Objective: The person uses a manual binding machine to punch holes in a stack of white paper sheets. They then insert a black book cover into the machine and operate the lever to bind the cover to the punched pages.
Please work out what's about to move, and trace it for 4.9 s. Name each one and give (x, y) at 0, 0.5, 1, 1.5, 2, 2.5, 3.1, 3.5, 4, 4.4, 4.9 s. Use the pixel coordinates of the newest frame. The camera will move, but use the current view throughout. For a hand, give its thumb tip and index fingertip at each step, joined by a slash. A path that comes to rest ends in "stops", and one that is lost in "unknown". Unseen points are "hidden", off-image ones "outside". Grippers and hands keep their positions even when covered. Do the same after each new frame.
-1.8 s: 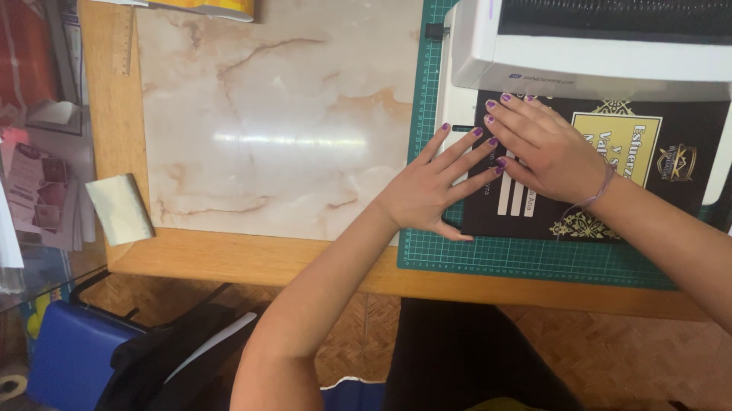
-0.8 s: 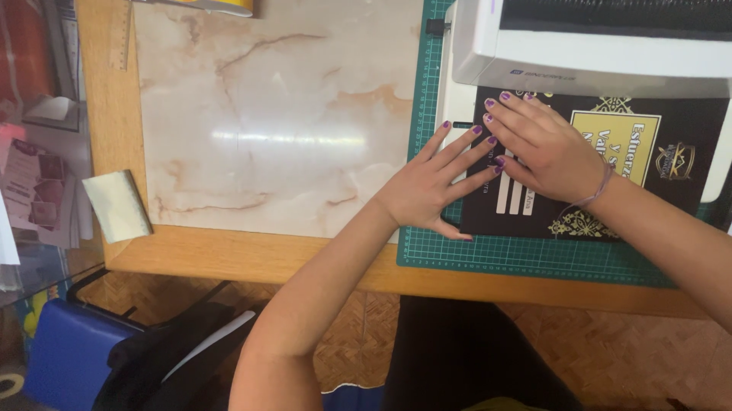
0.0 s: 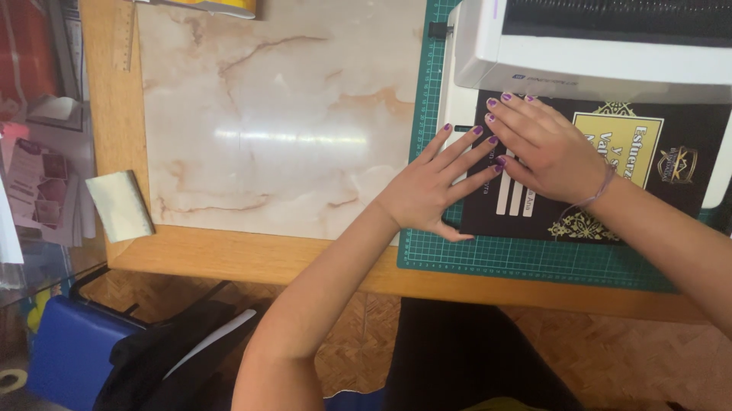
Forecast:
right hand: (499, 158)/(488, 119) (514, 172)/(502, 127) (645, 255)/(667, 184) (646, 254)/(663, 180) (645, 250)/(663, 184) (645, 249)/(665, 186) (645, 250)/(666, 181) (646, 254)/(673, 185) (647, 253)/(667, 188) (649, 250)/(670, 181) (649, 250)/(670, 179)

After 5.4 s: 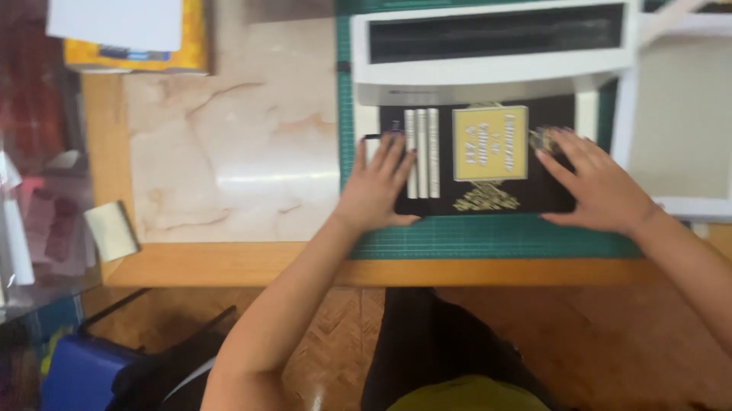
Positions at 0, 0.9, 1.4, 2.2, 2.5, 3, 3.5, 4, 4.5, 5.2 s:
black book cover with gold label: (478, 158) (481, 155) (484, 154) (487, 143) stops
white binding machine lever with black grip: (677, 14) (677, 14) (677, 14) (685, 7) (688, 5) outside (731, 31) outside (686, 114) (672, 120)
left hand: (424, 220)/(415, 151) (420, 219)/(417, 150) (421, 220)/(417, 150) (503, 96)/(525, 28) (524, 89)/(549, 12) (529, 78)/outside (532, 77)/outside (537, 73)/outside (533, 76)/outside (532, 78)/(551, 0)
right hand: (543, 218)/(538, 151) (554, 217)/(542, 154) (558, 215)/(543, 153) (687, 5)/outside outside outside outside outside (685, 178)/(685, 173) (656, 194)/(658, 187)

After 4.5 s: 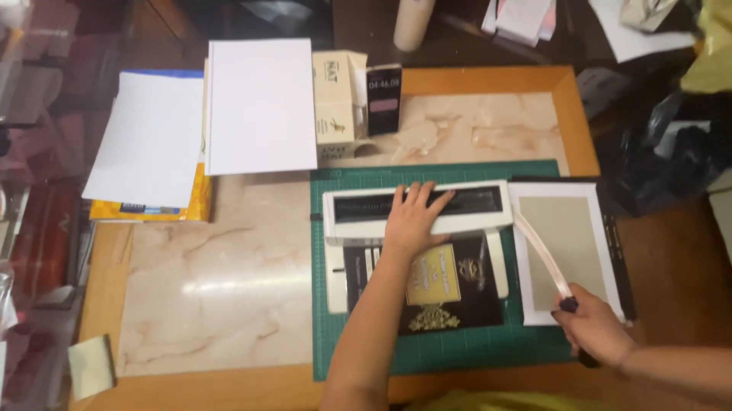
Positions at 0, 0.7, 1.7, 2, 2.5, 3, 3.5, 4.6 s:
black book cover with gold label: (423, 282) (423, 282) (423, 282) (423, 282) (423, 282) (424, 284) (422, 284) (425, 302)
white binding machine lever with black grip: (550, 267) (546, 273) (558, 266) (566, 206) (542, 179) (556, 178) stops
left hand: (450, 238)/(451, 191) (450, 239)/(453, 194) (441, 239)/(454, 184) (440, 236)/(452, 186) (442, 239)/(448, 188) (436, 291)/(446, 271) (403, 338)/(410, 293) (405, 369)/(414, 322)
right hand: (558, 314)/(557, 310) (547, 324)/(547, 318) (553, 317)/(555, 264) (585, 240)/(557, 192) (573, 177)/(556, 171) (469, 281)/(465, 266) (461, 327)/(447, 286) (469, 355)/(452, 318)

